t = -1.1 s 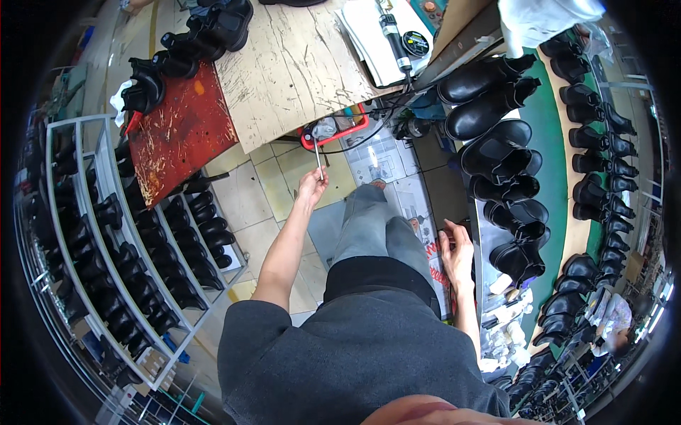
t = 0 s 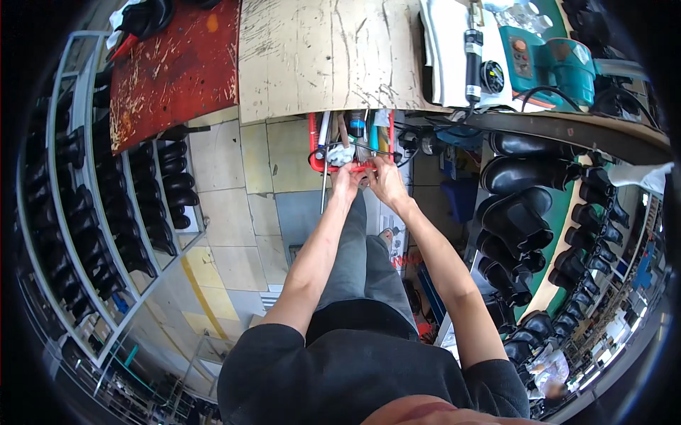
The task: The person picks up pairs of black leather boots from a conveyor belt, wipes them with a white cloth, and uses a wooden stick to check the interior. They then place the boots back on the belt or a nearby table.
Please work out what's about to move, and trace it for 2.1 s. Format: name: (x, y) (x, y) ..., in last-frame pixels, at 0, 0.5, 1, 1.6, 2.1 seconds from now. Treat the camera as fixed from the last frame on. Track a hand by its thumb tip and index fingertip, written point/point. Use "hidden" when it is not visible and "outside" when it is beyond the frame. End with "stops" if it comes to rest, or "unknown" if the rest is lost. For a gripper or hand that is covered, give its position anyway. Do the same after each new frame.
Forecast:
right hand: (370, 169)/(372, 160) (358, 137)/(359, 144) (363, 132)/(367, 136) (364, 131)/(370, 139) (357, 129)/(368, 139)

